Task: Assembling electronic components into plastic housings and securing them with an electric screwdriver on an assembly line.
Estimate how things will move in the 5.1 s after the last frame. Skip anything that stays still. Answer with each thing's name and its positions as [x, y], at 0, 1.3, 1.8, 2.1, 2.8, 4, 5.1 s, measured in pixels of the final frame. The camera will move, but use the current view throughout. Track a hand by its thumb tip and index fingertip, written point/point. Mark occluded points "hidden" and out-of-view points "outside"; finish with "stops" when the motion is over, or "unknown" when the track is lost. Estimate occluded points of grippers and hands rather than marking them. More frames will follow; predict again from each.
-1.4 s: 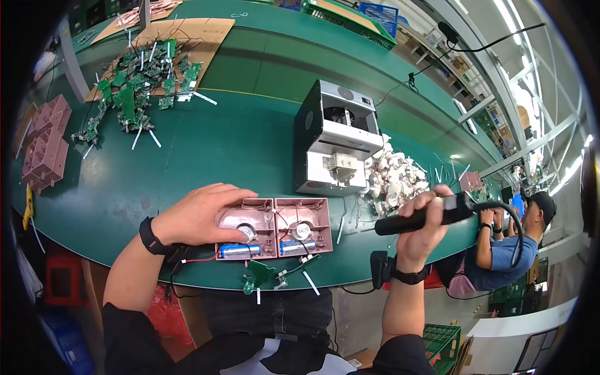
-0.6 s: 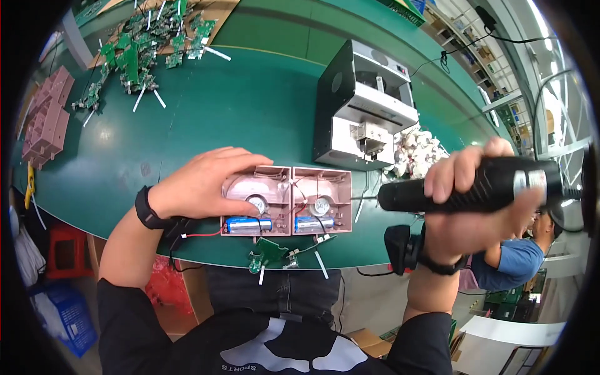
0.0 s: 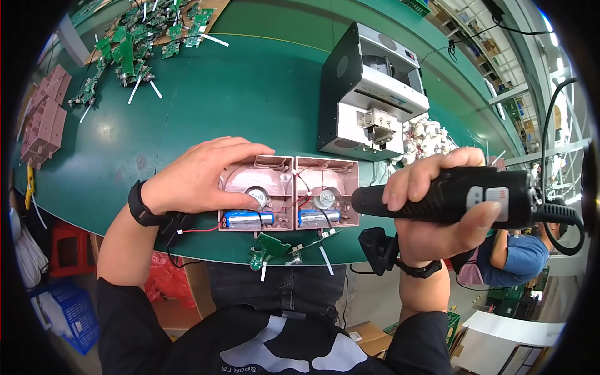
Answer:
black electric screwdriver: [445, 197] [454, 207] [417, 174] [455, 196] [442, 229] [502, 130] [229, 194]
pair of pink housings with motors and wired boards: [292, 193] [299, 189] stops
left hand: [250, 207]/[268, 154] [259, 202]/[276, 151] [262, 201]/[276, 151] [258, 203]/[272, 150] [256, 201]/[268, 152] [244, 164]/[243, 155] [259, 157]/[243, 155]
right hand: [508, 216]/[444, 155] [547, 230]/[468, 144] [484, 186]/[406, 128] [537, 228]/[472, 150] unknown

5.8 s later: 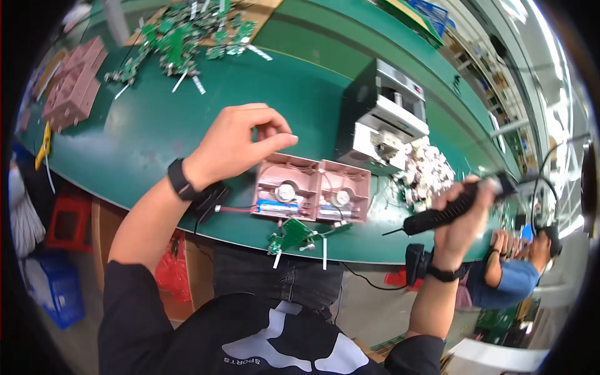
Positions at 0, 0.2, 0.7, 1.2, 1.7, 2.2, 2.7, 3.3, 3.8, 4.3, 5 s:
black electric screwdriver: [452, 208] [430, 193] [393, 167] [391, 176] [394, 181] stops
pair of pink housings with motors and wired boards: [316, 189] [316, 189] [312, 190] [297, 173] [347, 4] [356, 38] [469, 132] stops
pink plastic housing with blue battery: hidden hidden hidden hidden hidden hidden [70, 94] [83, 90] [106, 68] [323, 189] [340, 203]
pink plastic housing with blue battery: hidden hidden hidden hidden hidden hidden [48, 102] [62, 91] [70, 66] [275, 161] [289, 190]
left hand: [293, 148]/[284, 144] [317, 185]/[299, 179] [314, 205]/[292, 205] [277, 177]/[259, 181] [280, 11]/[266, 15] [328, 37]/[313, 34] [236, 57]/[218, 60] [59, 93]/[56, 96] [75, 81]/[72, 84] [288, 188]/[278, 192] [178, 57]/[159, 45]
right hand: [493, 184]/[467, 178] [448, 161]/[438, 168] [393, 166]/[410, 148] [397, 195]/[413, 178] [382, 235]/[386, 251] [386, 240]/[389, 258] [396, 233]/[396, 249] [394, 232]/[393, 244] [389, 230]/[390, 246] [387, 237]/[389, 252] [391, 238]/[389, 254]

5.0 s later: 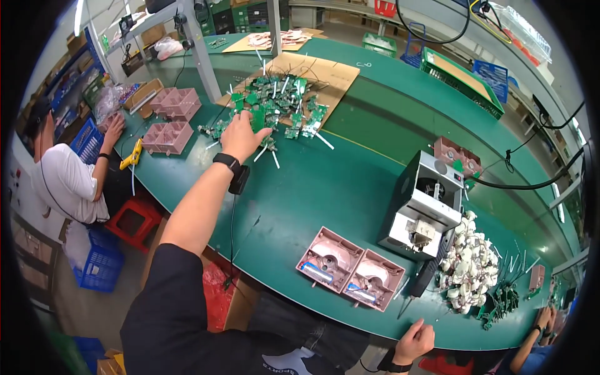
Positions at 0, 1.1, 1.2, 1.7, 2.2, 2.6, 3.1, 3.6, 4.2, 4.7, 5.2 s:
pink plastic housing with blue battery: [374, 280] [374, 280] [374, 280] [374, 280] [374, 280] [374, 280] [374, 280] [374, 280] [379, 283] [385, 291] [379, 282]
green circuit board with antenna wire: hidden hidden hidden [305, 101] [325, 252] [346, 341] [357, 367] outside [344, 374] [351, 366] [364, 361]
left hand: [265, 129]/[249, 114] [317, 118]/[306, 114] [319, 124]/[306, 117] [310, 118]/[306, 109] [316, 239]/[344, 231] [340, 310]/[355, 315] [360, 338]/[371, 344] [348, 317]/[357, 312] [354, 292]/[397, 264] [351, 304]/[395, 285] [348, 297]/[377, 282]
right hand: [422, 320]/[416, 335] [422, 318]/[416, 331] [419, 318]/[414, 331] [421, 320]/[414, 334] [381, 330]/[388, 334] [327, 345]/[366, 319] [347, 347]/[359, 332] [363, 359]/[373, 352] [334, 359]/[343, 352] [338, 356]/[346, 349] [344, 355]/[347, 352]

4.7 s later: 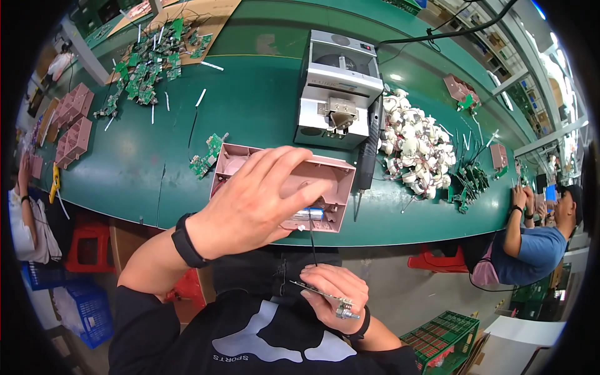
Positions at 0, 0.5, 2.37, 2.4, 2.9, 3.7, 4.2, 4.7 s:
pink plastic housing with blue battery: [319, 192] [303, 182] [310, 229] [309, 225] [313, 191] [317, 182] stops
green circuit board with antenna wire: [323, 295] [339, 286] [303, 303] [301, 303] [302, 257] [312, 242] [313, 227] [363, 194]
left hand: [287, 221]/[323, 178] [276, 214]/[295, 181] [277, 259]/[306, 244] [280, 262]/[309, 246] [291, 226]/[304, 206] [295, 215]/[308, 195] stops
right hand: [304, 288]/[306, 277] [307, 285]/[309, 280] [317, 223]/[319, 205] [312, 228]/[312, 211] [309, 237]/[308, 237] [313, 232]/[313, 231] [320, 248]/[323, 236] [318, 243]/[316, 230]

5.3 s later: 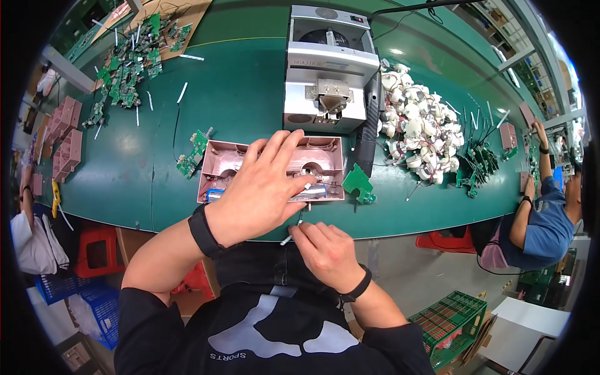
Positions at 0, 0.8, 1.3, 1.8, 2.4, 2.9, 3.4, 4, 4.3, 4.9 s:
pink plastic housing with blue battery: [227, 169] [227, 169] [227, 169] [227, 169] [227, 169] [227, 169] [227, 169] [218, 182] [202, 175] [198, 172]
green circuit board with antenna wire: [359, 185] [311, 225] [307, 219] [315, 224] stops
green circuit board with antenna wire: [192, 154] [192, 154] [192, 154] [193, 153] [184, 148] [268, 265] [337, 308] [310, 288] [310, 291] [303, 297]
left hand: [295, 206]/[311, 176] [295, 204]/[310, 173] [293, 202]/[306, 180] [202, 174]/[200, 133] [184, 171]/[177, 137] [246, 296]/[234, 260] [229, 201]/[229, 138] [218, 207]/[211, 152] [207, 202]/[193, 149] [204, 197]/[190, 146]
right hand: [304, 242]/[296, 227] [326, 239]/[323, 225] [324, 237]/[320, 221] [327, 249]/[340, 232] [271, 266]/[274, 245] [244, 299]/[229, 253] [293, 337]/[297, 294] [277, 324]/[272, 278] [275, 324]/[268, 280] [265, 330]/[261, 289]

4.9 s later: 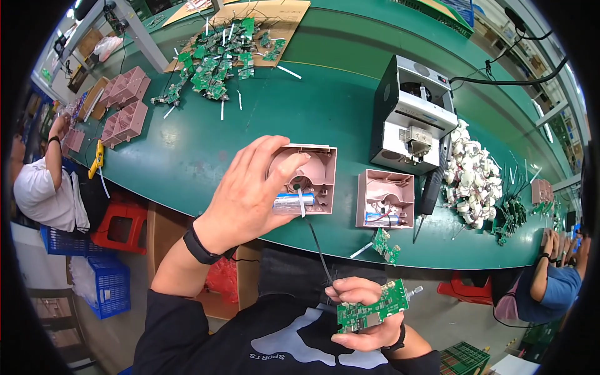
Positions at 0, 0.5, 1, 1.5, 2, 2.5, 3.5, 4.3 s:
pink plastic housing with blue battery: [302, 180] [304, 183] [309, 192] [311, 197] [287, 206] [280, 209] [313, 183] [330, 184]
green circuit board with antenna wire: [372, 307] [373, 308] [361, 277] [326, 266] [299, 306] [288, 292] [321, 227] [321, 227]
left hand: [291, 204]/[306, 155] [295, 208]/[310, 159] [301, 220]/[313, 178] [290, 235]/[301, 213] [269, 248]/[282, 234] [268, 254]/[278, 235] [293, 203]/[305, 191] [293, 211]/[316, 189]
right hand: [326, 336]/[339, 295] [327, 338]/[340, 296] [317, 306]/[331, 264] [290, 280]/[311, 245] [309, 285]/[307, 274] [296, 263]/[296, 244] [457, 227]/[466, 220] [452, 224]/[472, 213]

